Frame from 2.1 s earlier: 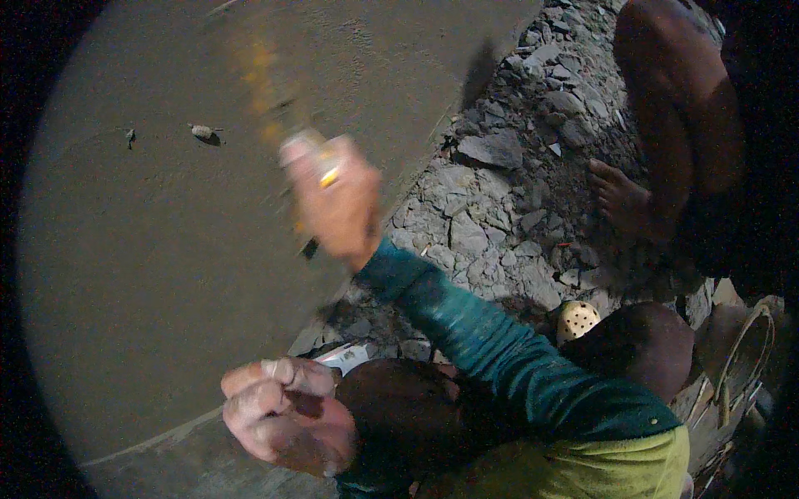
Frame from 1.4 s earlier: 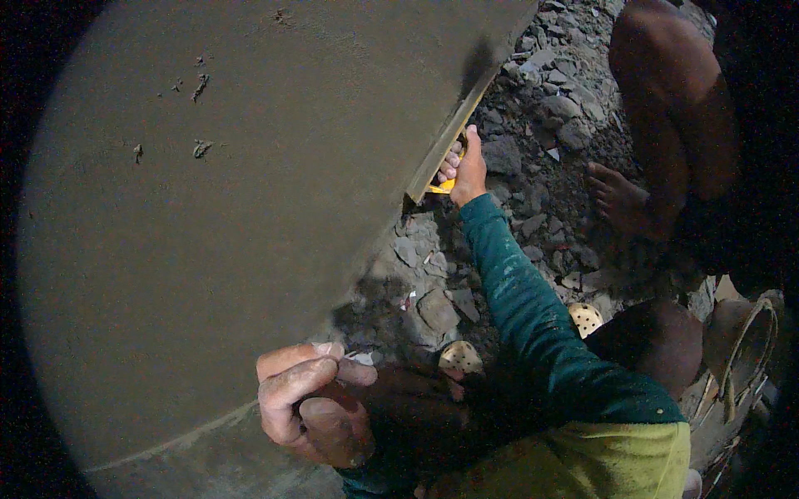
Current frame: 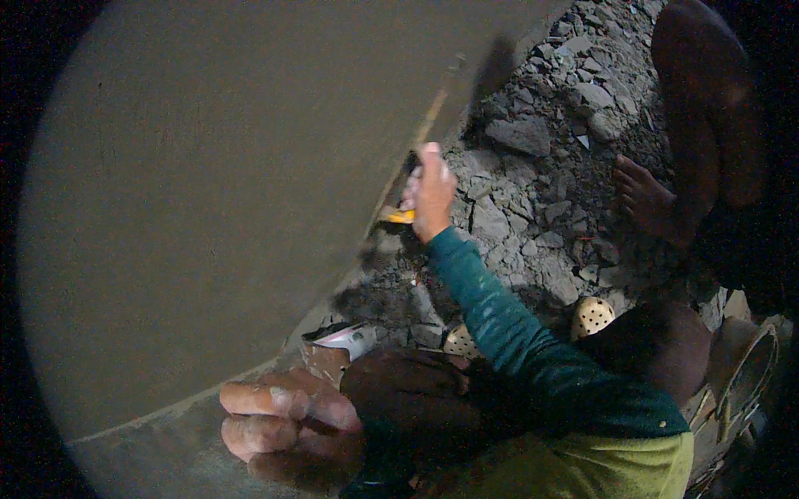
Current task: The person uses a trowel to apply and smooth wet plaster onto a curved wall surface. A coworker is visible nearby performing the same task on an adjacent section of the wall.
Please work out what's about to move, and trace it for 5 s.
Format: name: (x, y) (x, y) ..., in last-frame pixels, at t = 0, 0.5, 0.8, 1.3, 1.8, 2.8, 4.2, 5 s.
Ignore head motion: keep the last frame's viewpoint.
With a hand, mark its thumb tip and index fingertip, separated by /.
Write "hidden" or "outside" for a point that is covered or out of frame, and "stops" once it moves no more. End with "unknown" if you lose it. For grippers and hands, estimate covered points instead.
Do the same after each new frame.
yellow-handled plastering trowel: (416, 152) (381, 184) (454, 157) (313, 125) (468, 127) (491, 139) (561, 40) (427, 54)
left hand: (265, 419)/(276, 404) (268, 473)/(275, 436) (269, 460)/(284, 410) (290, 474)/(294, 416) (301, 458)/(316, 405) (353, 408)/(352, 371) (345, 374)/(350, 334) (334, 345)/(324, 330)
right hand: (426, 149)/(415, 170) (354, 215)/(354, 206) (478, 149)/(461, 173) (326, 126)/(340, 144) (491, 116)/(461, 141) (525, 119)/(495, 123) (564, 45)/(558, 41) (469, 70)/(466, 73)

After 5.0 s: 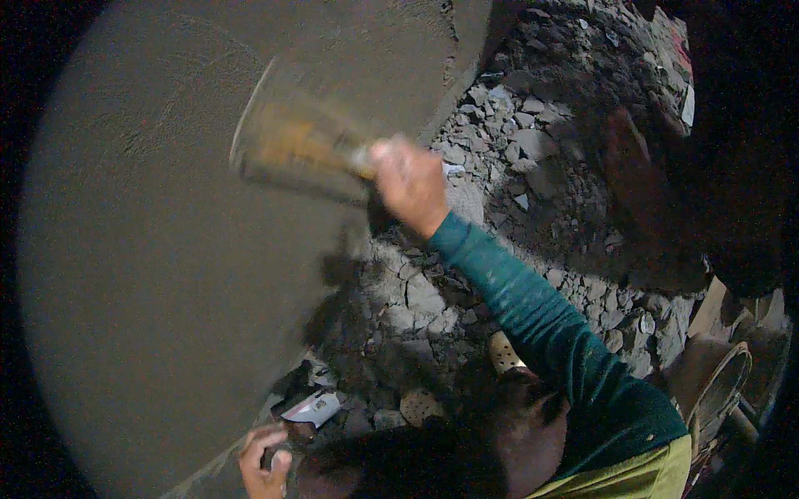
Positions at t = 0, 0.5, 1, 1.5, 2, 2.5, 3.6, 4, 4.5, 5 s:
yellow-handled plastering trowel: (327, 150) (451, 115) (410, 73) (453, 122) (455, 103) (336, 131) (161, 229) (460, 128) (346, 123) (236, 289)
left hand: (294, 455)/(284, 437) (318, 450)/(307, 426) (319, 441)/(315, 424) (334, 432)/(332, 416) (331, 420)/(330, 405) (323, 405)/(324, 394) (334, 416)/(338, 406) (333, 418)/(338, 407) (331, 436)/(335, 424) (345, 451)/(345, 436)
right hand: (376, 163)/(376, 162) (478, 104)/(464, 130) (431, 54)/(427, 74) (468, 112)/(450, 135) (476, 101)/(464, 117) (370, 147)/(367, 160) (266, 160)/(276, 160) (479, 121)/(469, 143) (370, 148)/(367, 147) (301, 314)/(296, 298)

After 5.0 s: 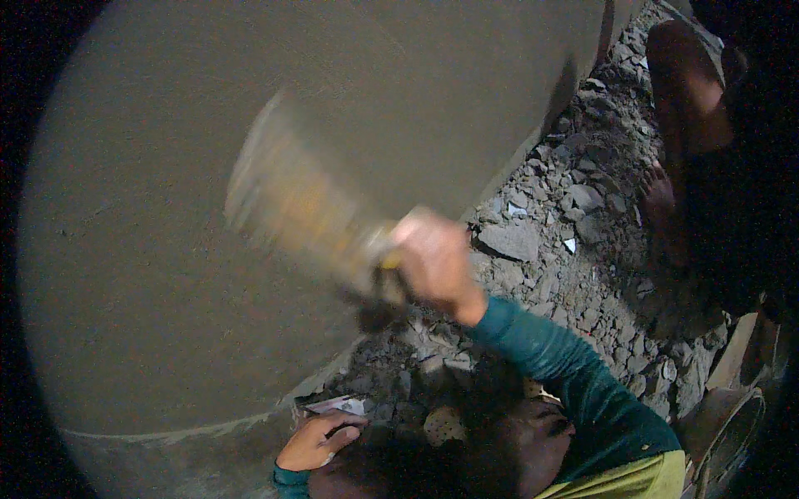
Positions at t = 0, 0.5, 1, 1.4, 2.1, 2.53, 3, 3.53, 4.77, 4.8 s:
yellow-handled plastering trowel: (332, 227) (330, 143) (507, 151) (382, 24) (510, 154) (490, 215) (381, 166) outside (437, 217) (462, 224)
left hand: (358, 432)/(362, 420) (365, 428)/(368, 410) (418, 456)/(427, 424) (422, 466)/(432, 434) (427, 444)/(427, 421) (396, 442)/(388, 428) (394, 459)/(385, 443) (434, 452)/(428, 430) (444, 428)/(442, 406) (444, 429)/(444, 406)
right hand: (381, 263)/(380, 251) (408, 147)/(429, 152) (522, 146)/(512, 164) outside/(423, 24) (528, 146)/(521, 166) (502, 211)/(493, 226) (403, 128)/(396, 165) unknown

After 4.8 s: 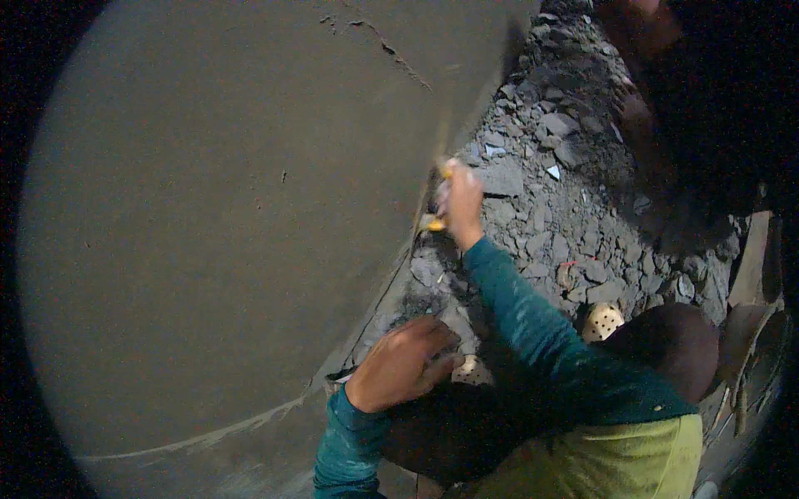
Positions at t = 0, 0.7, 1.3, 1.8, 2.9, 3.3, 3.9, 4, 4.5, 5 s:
yellow-handled plastering trowel: (437, 168) (367, 80) (426, 134) (437, 194) (437, 215) (423, 224) (136, 250) (84, 306) (51, 284) hidden
left hand: (459, 363)/(455, 340) (448, 372)/(451, 342) (443, 372)/(435, 347) (447, 383)/(442, 356) (460, 440)/(457, 409) (431, 402)/(419, 374) (285, 451)/(269, 423) (278, 473)/(265, 439) (251, 451)/(253, 427) (317, 390)/(311, 387)
right hand: (436, 172)/(436, 188) (391, 76)/(388, 98) (438, 129)/(426, 152) (447, 192)/(444, 210) (448, 211)/(439, 226) (433, 222)/(428, 238) (144, 237)/(168, 251) (80, 298)/(91, 282) (34, 282)/(46, 221) unknown

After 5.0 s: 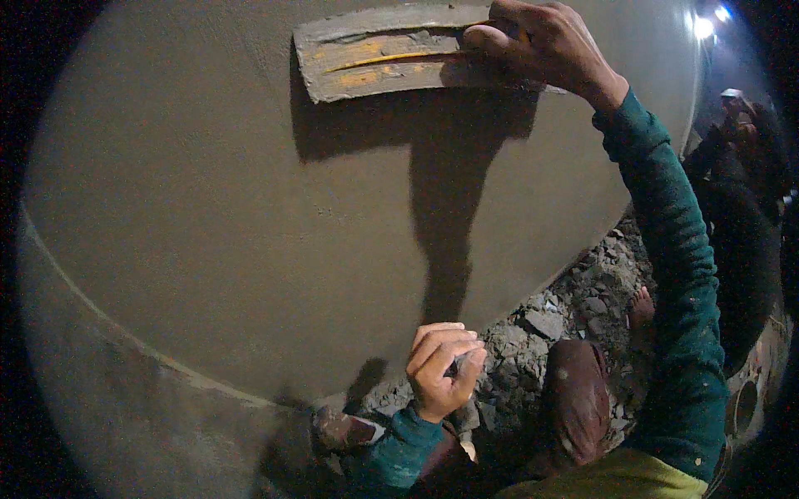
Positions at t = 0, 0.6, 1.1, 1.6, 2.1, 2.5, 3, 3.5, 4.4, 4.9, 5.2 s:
yellow-handled plastering trowel: (424, 54) (432, 215) (485, 224) (452, 270) outside outside (351, 59) (530, 8) (279, 118) outside (362, 45)
left hand: (480, 349)/(476, 346) (504, 412)/(494, 400) (502, 398)/(499, 378) (494, 395)/(492, 373) (491, 389)/(491, 369) (490, 391)/(489, 367) (492, 381)/(482, 365) (494, 377)/(484, 365) (496, 382)/(488, 361) (493, 381)/(491, 360) (478, 378)/(471, 365)
right hand: (482, 46)/(498, 39) (489, 226)/(495, 202) (512, 246)/(526, 236) (470, 286)/(477, 274) (456, 2)/outside outside (369, 96)/(379, 115) (523, 8)/(516, 9) (337, 142)/(359, 119) outside (385, 49)/(392, 68)

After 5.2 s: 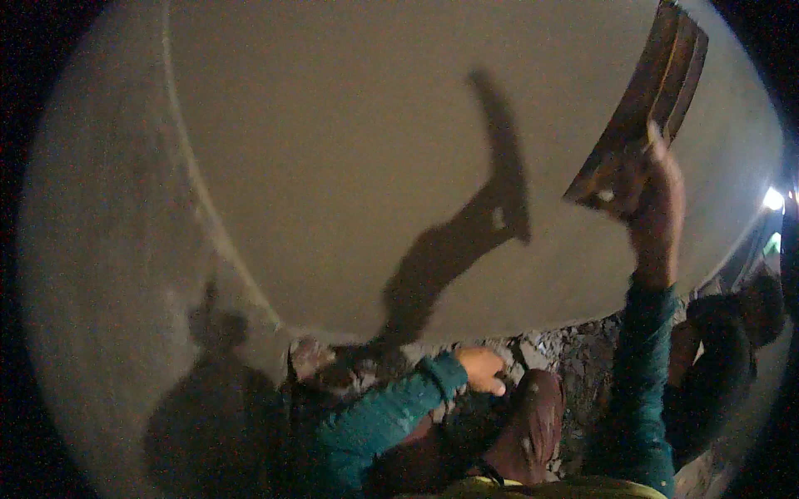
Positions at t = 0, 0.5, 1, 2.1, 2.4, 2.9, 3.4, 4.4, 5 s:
yellow-handled plastering trowel: (643, 112) (383, 215) (498, 192) (349, 304) (348, 286) (455, 196) (416, 335) (436, 340) (409, 296)
left hand: (503, 396)/(494, 380) (429, 376)/(420, 369) (348, 351)/(348, 348) (322, 358)/(323, 360) (318, 367)/(320, 368) (319, 371)/(324, 369) (283, 379)/(279, 374) (303, 345)/(291, 327) (341, 376)/(337, 359)
right hand: (664, 140)/(641, 142) (374, 263)/(385, 289) (474, 232)/(475, 242) (363, 328)/(363, 310) (355, 317)/(362, 298) (469, 216)/(471, 205) (398, 363)/(401, 356) (437, 365)/(443, 355) (416, 335)/(426, 315)

